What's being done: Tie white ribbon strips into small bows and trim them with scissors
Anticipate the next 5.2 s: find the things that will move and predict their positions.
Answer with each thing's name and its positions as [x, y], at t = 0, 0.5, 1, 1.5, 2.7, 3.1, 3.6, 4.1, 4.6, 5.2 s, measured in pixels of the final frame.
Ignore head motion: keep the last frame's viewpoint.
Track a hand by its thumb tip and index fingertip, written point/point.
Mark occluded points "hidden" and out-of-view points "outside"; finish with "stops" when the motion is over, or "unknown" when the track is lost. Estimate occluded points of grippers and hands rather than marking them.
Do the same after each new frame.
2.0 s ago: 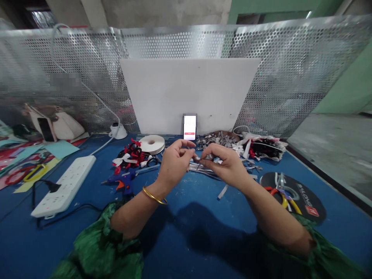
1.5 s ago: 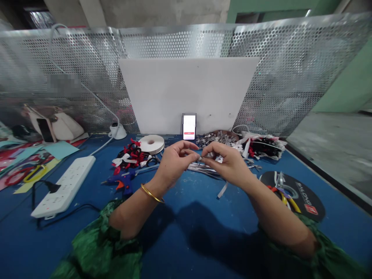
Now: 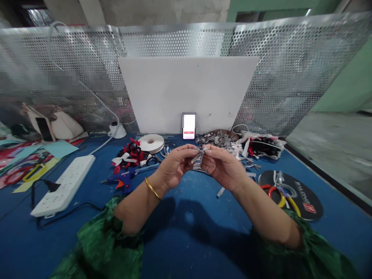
small silvery-white ribbon bow: [199, 157] [199, 156] [200, 158] [202, 153] [205, 154] [207, 158] [207, 156] [203, 155] [200, 153] [200, 152]
left hand: [199, 152]/[196, 152] [197, 148]/[194, 155] [199, 152]/[193, 160] [199, 148]/[198, 158] [204, 158]/[203, 164] [204, 164]/[204, 171] [208, 157]/[207, 165] [206, 152]/[203, 155] [199, 150]/[194, 149] [195, 148]/[194, 149]
right hand: [205, 151]/[207, 153] [207, 152]/[214, 160] [204, 151]/[215, 160] [205, 150]/[207, 164] [209, 152]/[215, 162] [205, 156]/[215, 161] [207, 155]/[219, 162] [203, 152]/[213, 163] [205, 149]/[210, 156] [205, 148]/[211, 155]

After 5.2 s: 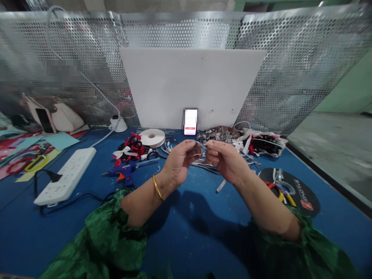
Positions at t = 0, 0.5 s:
right hand: [207, 143]/[213, 150] [212, 136]/[209, 145]

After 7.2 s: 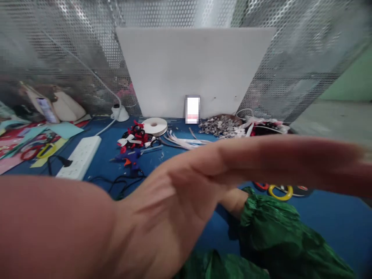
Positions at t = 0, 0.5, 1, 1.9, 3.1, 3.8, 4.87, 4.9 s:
silvery-white ribbon strip: hidden hidden hidden [214, 143] [215, 129] [210, 132] [202, 140] [202, 140]

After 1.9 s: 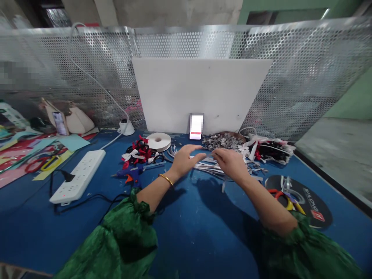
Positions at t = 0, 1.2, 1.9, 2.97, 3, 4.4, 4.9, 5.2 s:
silvery-white ribbon strip: [219, 163] [221, 150] [216, 153] [208, 162] [207, 162] [215, 158] [215, 157] [213, 155]
left hand: [204, 154]/[204, 150] [212, 147]/[221, 158] [219, 155]/[223, 156] [202, 145]/[202, 129] [202, 146]/[202, 129] [216, 176]/[225, 158] [221, 166]/[223, 168] [216, 163]/[223, 155]
right hand: [214, 155]/[212, 156] [228, 146]/[219, 144] [218, 151]/[217, 153] [208, 159]/[207, 157] [208, 159]/[206, 158] [217, 151]/[221, 156] [215, 151]/[218, 156] [230, 144]/[227, 143]

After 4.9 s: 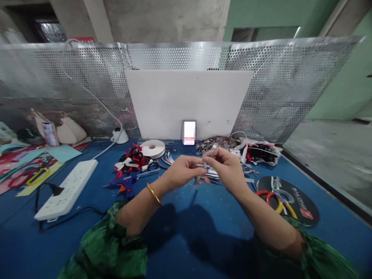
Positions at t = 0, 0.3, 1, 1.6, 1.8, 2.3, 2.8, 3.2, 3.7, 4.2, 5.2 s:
silvery-white ribbon strip: [206, 162] [203, 160] [206, 163] [199, 154] [195, 157] [194, 159] [198, 156] [202, 156] [201, 158] [205, 162] [209, 165]
left hand: [211, 171]/[213, 172] [206, 168]/[212, 160] [208, 170]/[216, 161] [201, 159]/[205, 146] [198, 153]/[198, 141] [198, 153]/[198, 143] [202, 158]/[201, 147] [204, 165]/[209, 151] [200, 167]/[206, 152] [201, 171]/[210, 168] [213, 175]/[220, 157]
right hand: [205, 157]/[208, 161] [218, 149]/[216, 149] [212, 157]/[206, 156] [205, 159]/[207, 154] [201, 161]/[197, 161] [199, 166]/[194, 166] [201, 161]/[200, 164] [203, 160]/[205, 166] [206, 161]/[207, 170] [206, 165]/[213, 175] [201, 168]/[195, 161]

